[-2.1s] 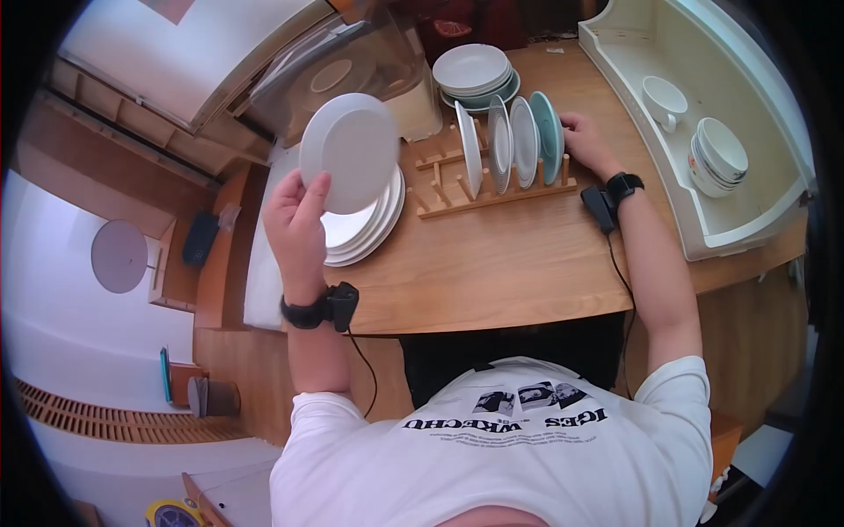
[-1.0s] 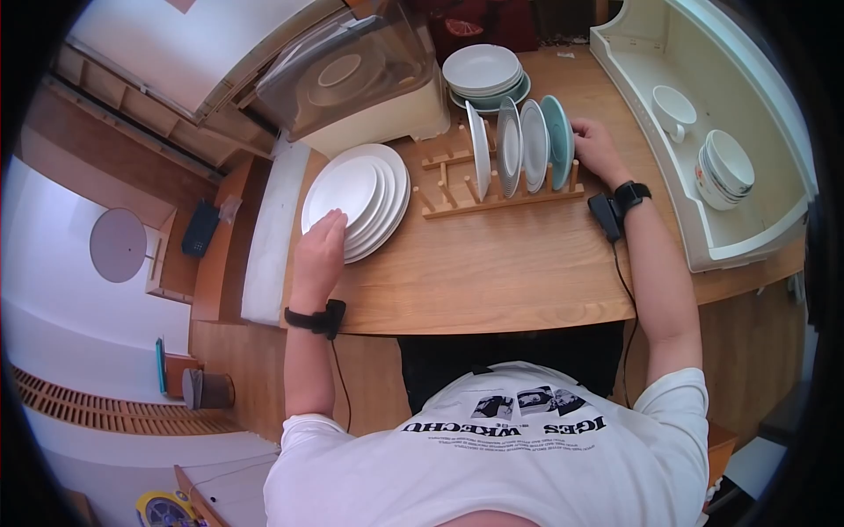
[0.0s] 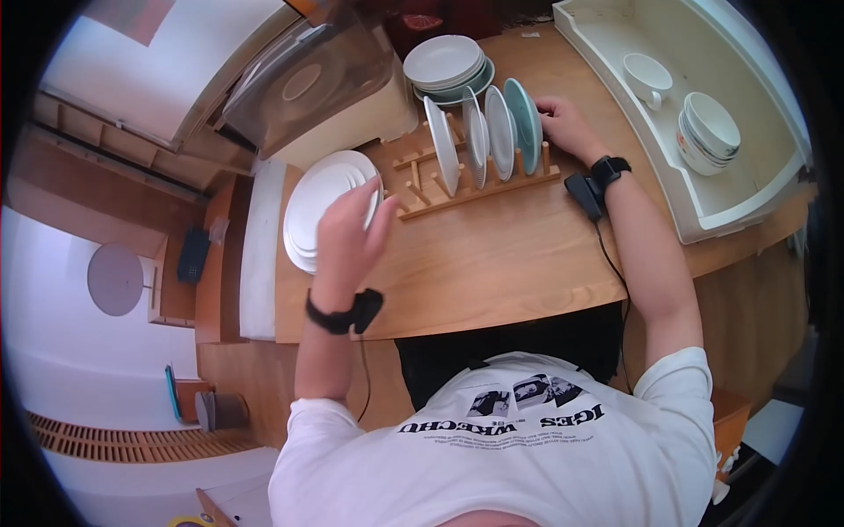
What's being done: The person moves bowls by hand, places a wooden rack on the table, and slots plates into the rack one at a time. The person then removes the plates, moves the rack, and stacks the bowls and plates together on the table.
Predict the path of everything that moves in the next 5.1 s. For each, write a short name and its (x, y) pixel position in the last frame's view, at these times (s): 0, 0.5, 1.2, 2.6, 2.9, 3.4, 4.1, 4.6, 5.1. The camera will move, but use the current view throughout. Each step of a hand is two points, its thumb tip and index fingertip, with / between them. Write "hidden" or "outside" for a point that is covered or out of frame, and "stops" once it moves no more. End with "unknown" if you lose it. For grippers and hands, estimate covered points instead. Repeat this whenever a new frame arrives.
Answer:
saucer with grey patterned band: (475, 137) (475, 137) (475, 137) (474, 123) (420, 130) (299, 202) (311, 202) stops
small white plate: (442, 146) (417, 140) (309, 203) (304, 199) (304, 199) (304, 199) (304, 199) hidden hidden
left hand: (391, 198)/(378, 180) (402, 139)/(403, 140) (310, 230)/(312, 224) (493, 145)/(480, 157) (392, 137)/(395, 139) (297, 228)/(299, 216) (320, 241)/(315, 226) (393, 199)/(376, 177) (522, 144)/(510, 137)

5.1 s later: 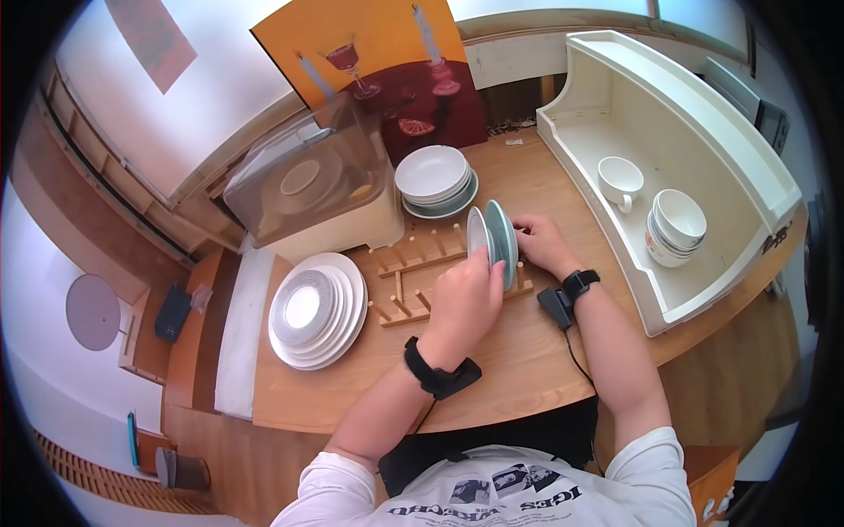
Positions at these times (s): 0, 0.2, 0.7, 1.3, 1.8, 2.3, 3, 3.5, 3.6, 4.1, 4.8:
teal saucer: (501, 241) (501, 241) (501, 241) (501, 241) (501, 241) (501, 241) (444, 230) (293, 296) (292, 299) stops
white saucer with thin dark rim: (479, 240) (479, 240) (364, 243) (291, 307) (293, 306) (300, 311) (300, 311) hidden hidden hidden hidden
left hand: (499, 267)/(489, 260) (497, 263)/(488, 266) (325, 266)/(324, 257) (289, 334)/(290, 321) (296, 338)/(299, 325) (429, 307)/(421, 287) (418, 252)/(424, 245) (288, 320)/(292, 313) (288, 326)/(292, 318) (293, 336)/(295, 326) (394, 323)/(379, 289)

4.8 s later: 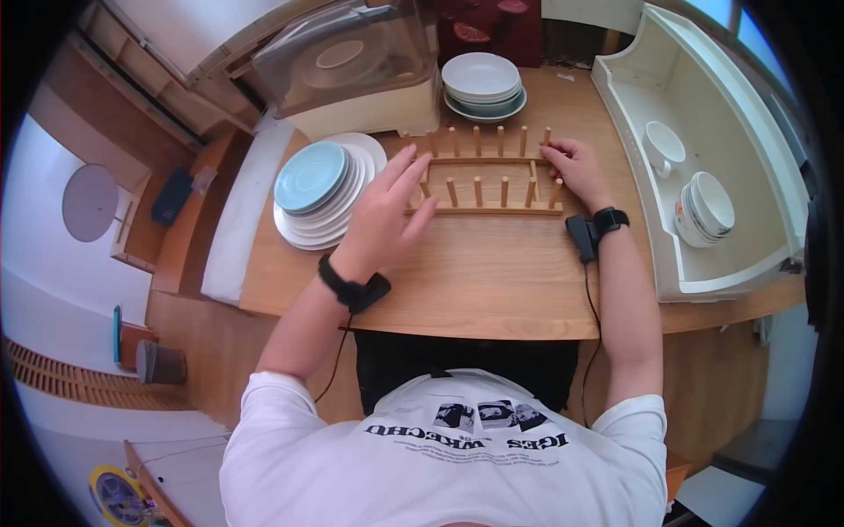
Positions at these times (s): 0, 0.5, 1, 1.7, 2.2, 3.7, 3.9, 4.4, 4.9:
left hand: (425, 204)/(418, 164) (445, 162)/(415, 124) (414, 157)/(403, 135) (408, 171)/(407, 143) (405, 180)/(405, 143) (401, 170)/(409, 143) (401, 169)/(408, 144) (402, 176)/(410, 149) (403, 171)/(408, 152)
right hand: (544, 149)/(543, 147) (544, 149)/(541, 148) (545, 150)/(541, 148) (556, 134)/(543, 139) (552, 141)/(541, 137) (549, 142)/(538, 138) (547, 141)/(539, 138) (549, 135)/(540, 145) (546, 131)/(539, 146)

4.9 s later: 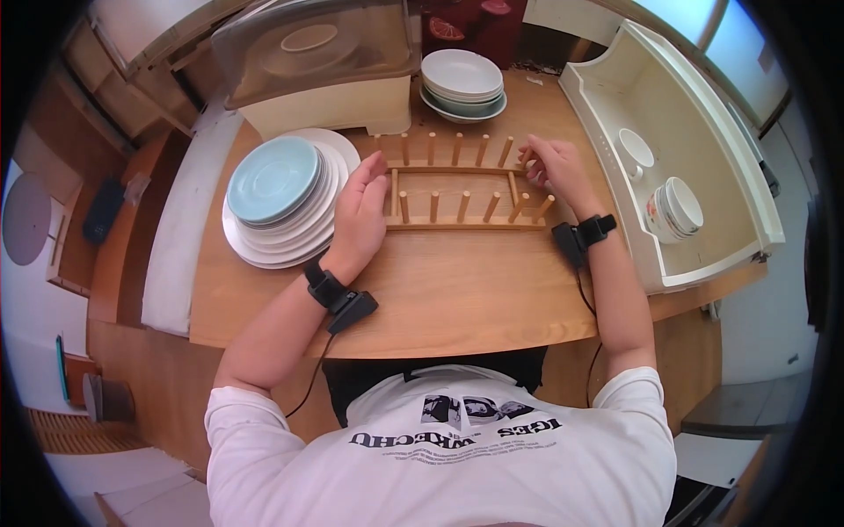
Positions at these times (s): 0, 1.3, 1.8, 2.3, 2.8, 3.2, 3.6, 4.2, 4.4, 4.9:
teal saucer: (273, 179) (273, 179) (288, 167) (439, 113) (512, 149) (530, 154) (533, 160) (531, 179) stops
left hand: (377, 177)/(379, 155) (308, 191)/(302, 177) (288, 200)/(293, 190) (465, 96)/(448, 84) (542, 108)/(525, 111) (559, 119)/(542, 123) (562, 162)/(543, 160) (322, 213)/(313, 196) (290, 228)/(290, 206) (294, 222)/(293, 206)
right hand: (532, 137)/(519, 152) (538, 145)/(528, 154) (538, 145)/(531, 163) (541, 146)/(532, 169) (548, 141)/(528, 164) stops

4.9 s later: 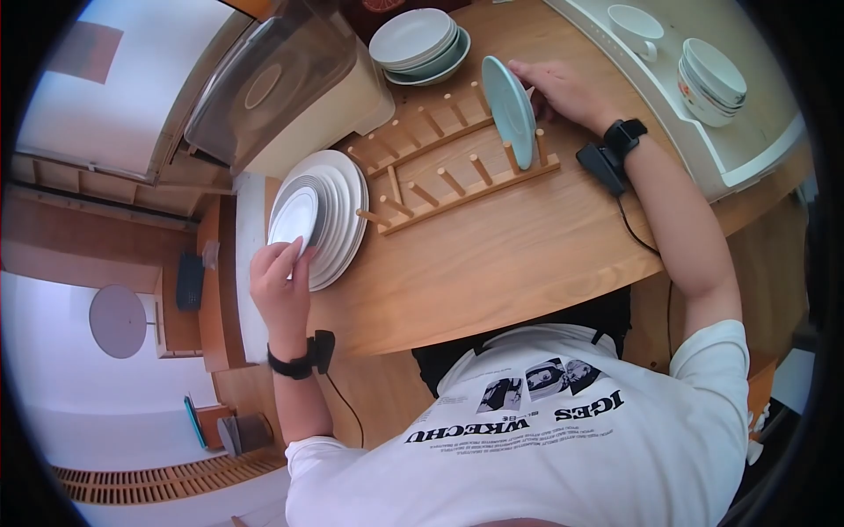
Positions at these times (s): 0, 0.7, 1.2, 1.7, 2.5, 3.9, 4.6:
white saucer with thin dark rim: (294, 224) (431, 114) (474, 101) (481, 126) stops
saucer with grey patterned band: (316, 217) (316, 217) (316, 217) (316, 217) (285, 188) (452, 134) (452, 134)
small white plate: hidden (299, 270) (299, 270) (299, 270) (299, 270) (296, 216) (295, 190)
left hand: (307, 251)/(298, 240) (386, 57)/(389, 77) (481, 92)/(468, 102) (328, 230)/(315, 232) (238, 182)/(250, 183) (312, 252)/(306, 247) (237, 177)/(250, 183)

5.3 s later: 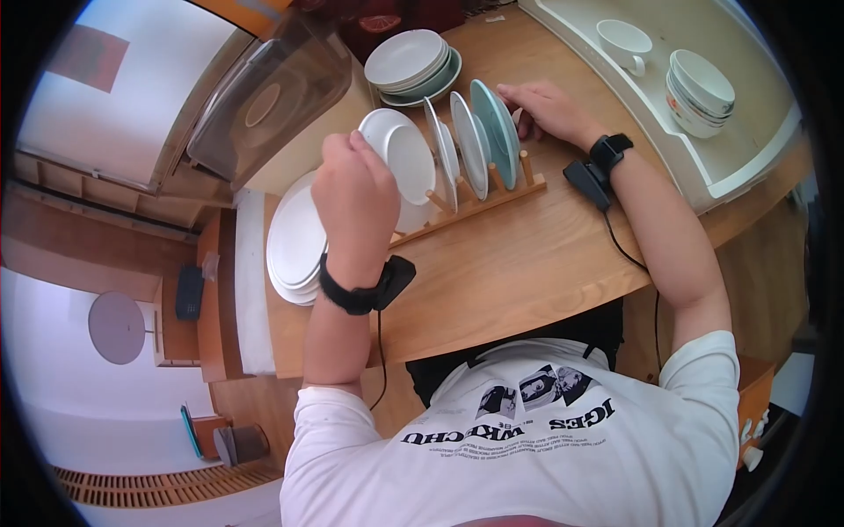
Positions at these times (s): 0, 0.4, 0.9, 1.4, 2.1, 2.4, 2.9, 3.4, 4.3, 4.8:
white plate: (298, 237) (298, 237) (298, 237) (298, 237) (290, 237) (273, 228) (319, 177) (376, 173) (380, 180) (380, 180)
medium white plate: (298, 281) (298, 281) (298, 281) (298, 281) (298, 281) (298, 281) (298, 281) (298, 281) (290, 241) (272, 235)
left hand: (358, 134)/(361, 153) (357, 130)/(361, 150) (395, 159)/(392, 171) (315, 272)/(309, 262) (291, 260)/(288, 256) (255, 229)/(252, 232) (270, 155)/(280, 157) (371, 160)/(366, 164) (314, 278)/(312, 270) (251, 235)/(251, 238)

